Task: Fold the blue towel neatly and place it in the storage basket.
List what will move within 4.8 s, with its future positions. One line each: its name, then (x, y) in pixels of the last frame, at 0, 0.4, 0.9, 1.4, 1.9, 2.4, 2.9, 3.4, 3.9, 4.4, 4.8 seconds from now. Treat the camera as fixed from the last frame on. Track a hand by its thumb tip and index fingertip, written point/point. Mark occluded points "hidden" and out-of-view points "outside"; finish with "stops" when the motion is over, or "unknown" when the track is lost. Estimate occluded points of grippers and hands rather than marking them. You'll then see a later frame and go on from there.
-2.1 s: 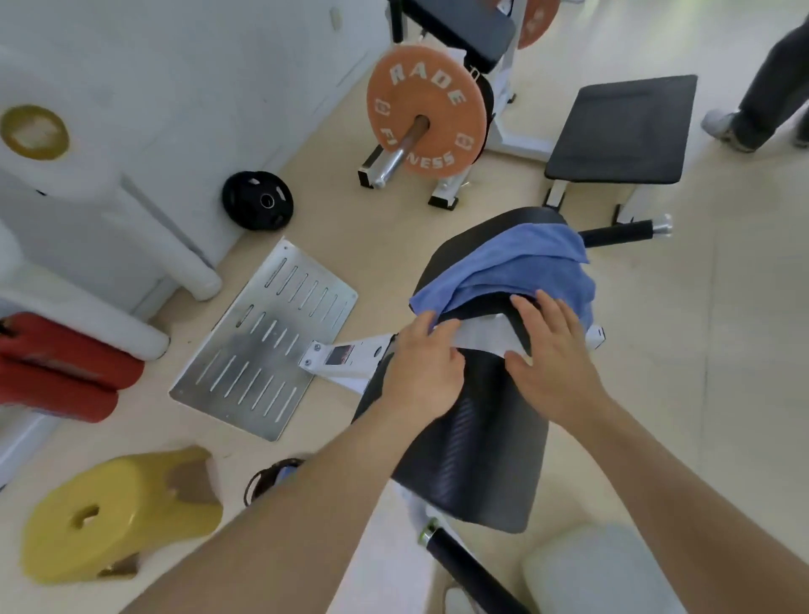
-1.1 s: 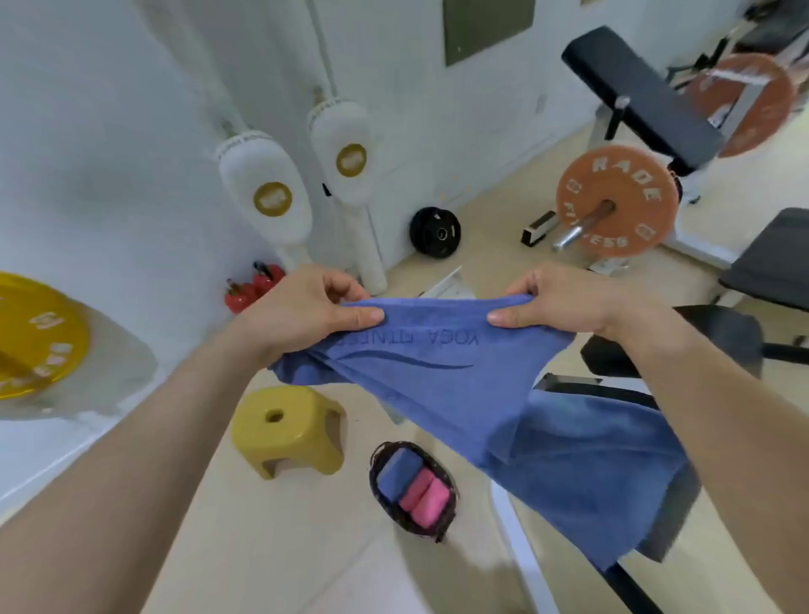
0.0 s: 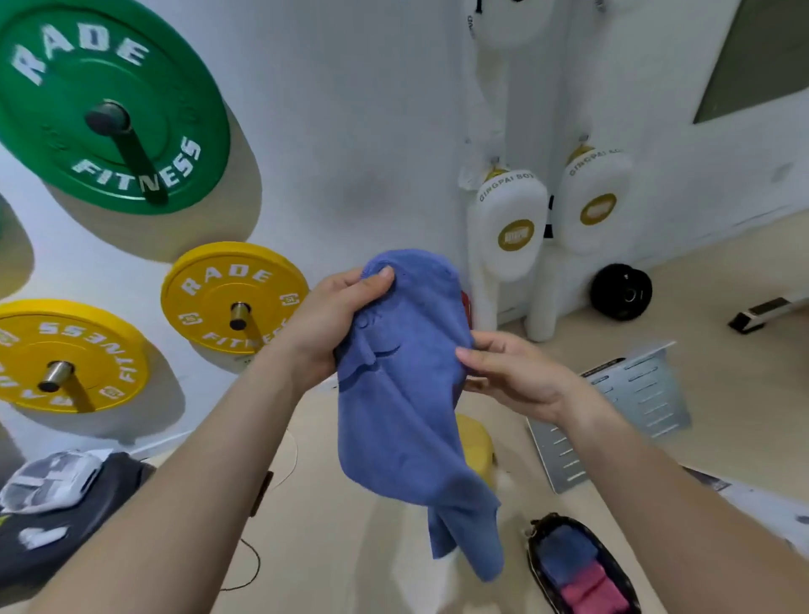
blue towel: (404, 399) (364, 318) (355, 357) (416, 441) (439, 445) (445, 452) (445, 450) (433, 456) (425, 464) stops
left hand: (389, 271)/(409, 281) (348, 257)/(365, 260) (368, 303)/(382, 308) (371, 377)/(376, 379) (386, 396)/(388, 395) (406, 436)/(414, 447) (401, 467)/(405, 470) (386, 421)/(388, 421) (427, 447)/(429, 438) (429, 438)/(431, 439) (428, 437)/(426, 437)
right hand: (453, 361)/(435, 358) (442, 381)/(439, 381) (380, 406)/(386, 408) (479, 454)/(480, 459) (490, 416)/(499, 407) (489, 482)/(486, 488) (506, 487)/(511, 479) (466, 449)/(471, 430) (429, 444)/(428, 424) (432, 437)/(427, 434) (430, 436)/(430, 427)

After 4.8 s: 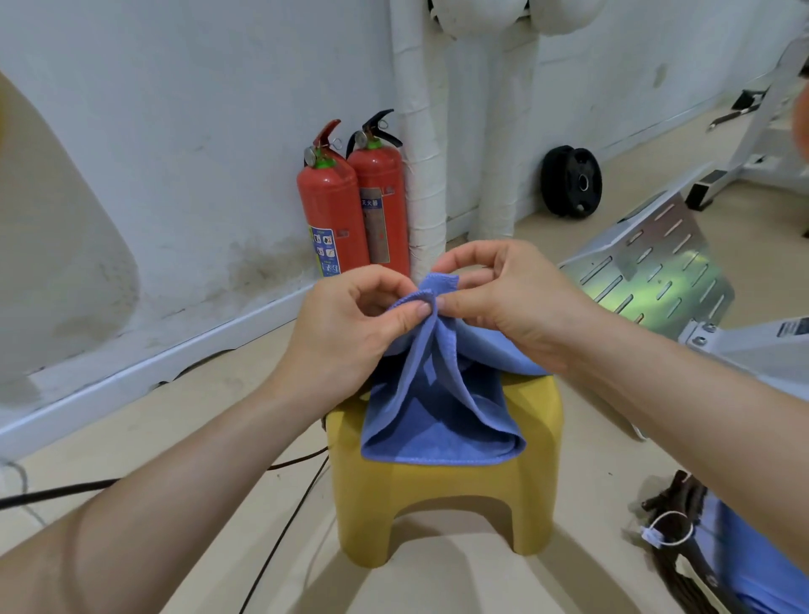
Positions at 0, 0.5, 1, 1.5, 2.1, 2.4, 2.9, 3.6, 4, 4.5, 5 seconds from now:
blue towel: (440, 392) (436, 396) (438, 394) (443, 397) (430, 228) (457, 212) (443, 54) (450, 391) (455, 423) (441, 419) (450, 402)
left hand: (429, 307)/(426, 302) (417, 289)/(419, 292) (426, 289)/(424, 281) (443, 292)/(447, 294) (313, 44)/(324, 39) outside outside (333, 423)/(336, 444) (345, 530)/(340, 515) (350, 333)/(352, 347) (402, 312)/(398, 321)
right hand: (431, 308)/(428, 278) (425, 296)/(410, 292) (426, 302)/(419, 301) (443, 319)/(434, 310) (579, 294)/(554, 282) (681, 108)/(669, 75) outside (596, 460)/(583, 457) (618, 513)/(599, 504) (383, 384)/(381, 370) (383, 369)/(398, 321)

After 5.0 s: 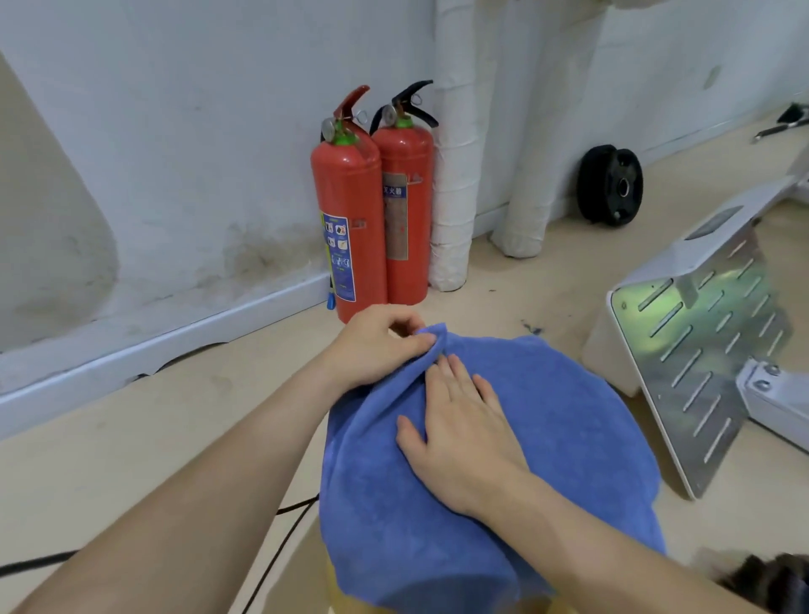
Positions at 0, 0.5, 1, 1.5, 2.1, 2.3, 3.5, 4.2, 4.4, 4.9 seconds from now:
blue towel: (487, 462) (484, 464) (478, 468) (494, 487) (532, 456) (581, 451) (583, 482) (540, 420) (601, 411) (629, 370)
left hand: (431, 335)/(424, 345) (371, 328)/(370, 328) (341, 324)/(334, 347) (384, 521)/(362, 554) (383, 402)/(365, 356) (450, 367)/(463, 327) (591, 353)/(590, 329) (620, 174)/(627, 151) (746, 77)/(691, 28) (479, 476)/(503, 419)
right hand: (404, 410)/(425, 346) (403, 417)/(390, 361) (597, 379)/(610, 345) (654, 557)/(636, 550) (717, 479)/(724, 464) (731, 393)/(728, 336) (596, 348)/(665, 308) (628, 341)/(647, 114) (659, 116)/(681, 169) outside

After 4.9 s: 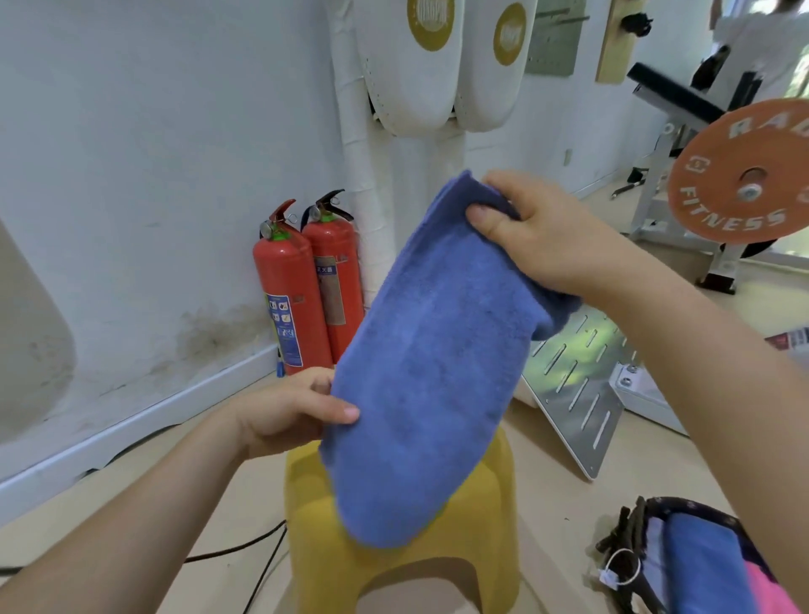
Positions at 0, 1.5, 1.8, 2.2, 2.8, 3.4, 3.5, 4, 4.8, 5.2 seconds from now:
blue towel: (436, 361) (397, 430) (387, 437) (398, 435) (402, 429) (403, 418) (403, 415) (394, 408) (405, 405) (407, 403)
left hand: (369, 433)/(391, 409) (384, 433)/(387, 403) (334, 420)/(304, 396) (314, 436)/(297, 446) (319, 433)/(348, 398) (388, 388)/(368, 394) (390, 386)/(365, 394) (381, 375)/(356, 383) (379, 383)/(344, 404) (364, 396)/(352, 382)
right hand: (469, 206)/(477, 223) (378, 425)/(375, 393) (427, 405)/(456, 369) (463, 402)/(488, 408) (441, 386)/(446, 373) (395, 385)/(382, 351) (396, 379)/(382, 353) (399, 373)/(367, 346) (424, 372)/(395, 354) (425, 372)/(395, 358)

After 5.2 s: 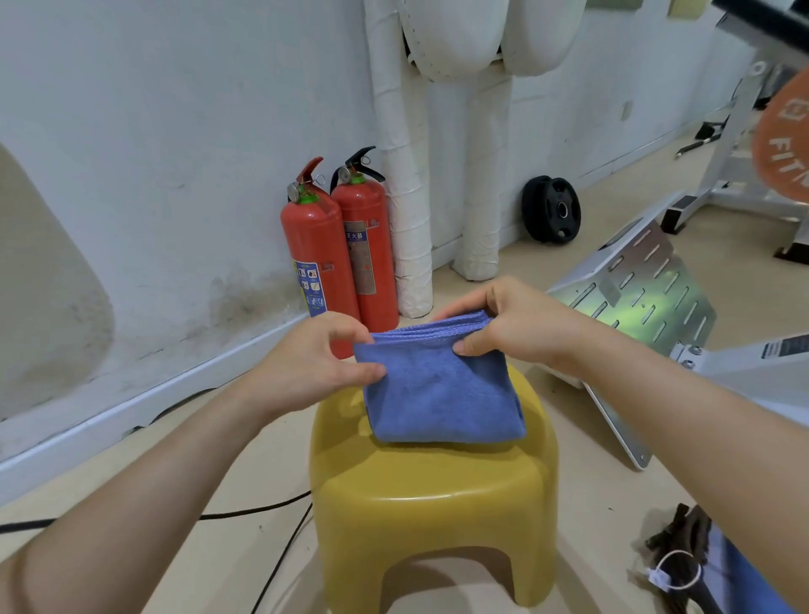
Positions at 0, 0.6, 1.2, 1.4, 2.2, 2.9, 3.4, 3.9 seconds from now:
blue towel: (440, 382) (438, 353) (469, 435) (459, 425) (450, 404) (447, 401) (453, 403) (487, 405)
left hand: (392, 372)/(379, 356) (408, 330)/(415, 315) (463, 410)/(462, 390) (472, 442)/(465, 388) (425, 423)/(440, 414) (404, 385)/(409, 392) (423, 379)/(409, 376) (478, 326)/(460, 300)
right hand: (462, 349)/(427, 332) (467, 317)/(456, 313) (455, 368)/(446, 351) (457, 401)/(450, 366) (457, 473)/(457, 430) (469, 383)/(463, 378) (465, 390)/(475, 358) (456, 372)/(483, 367)

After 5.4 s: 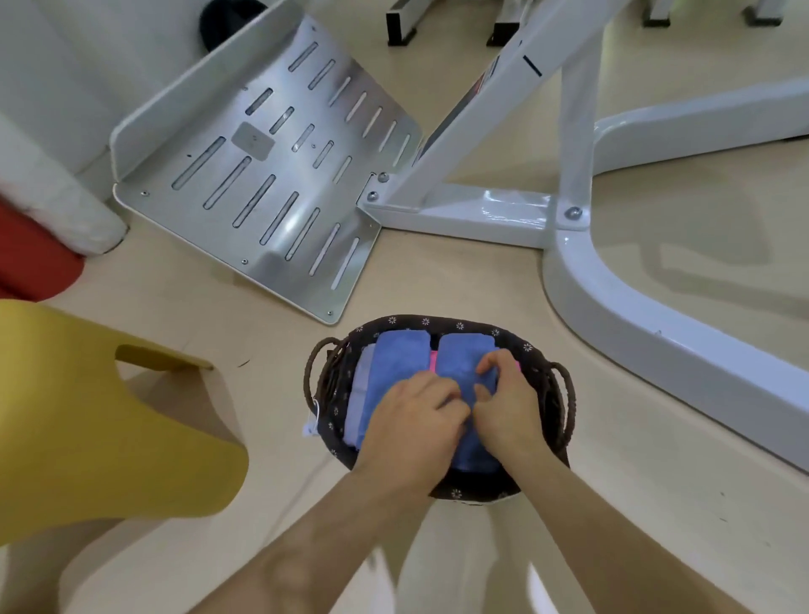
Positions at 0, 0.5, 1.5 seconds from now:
blue towel: (465, 395) (464, 392) (428, 339)
dark wicker basket with towels: (439, 408) (439, 408) (406, 362)
left hand: (455, 434)/(458, 425) (477, 436)/(470, 379) (214, 343)/(229, 339)
right hand: (481, 390)/(475, 373) (489, 391)/(480, 363) (532, 266)/(534, 309)

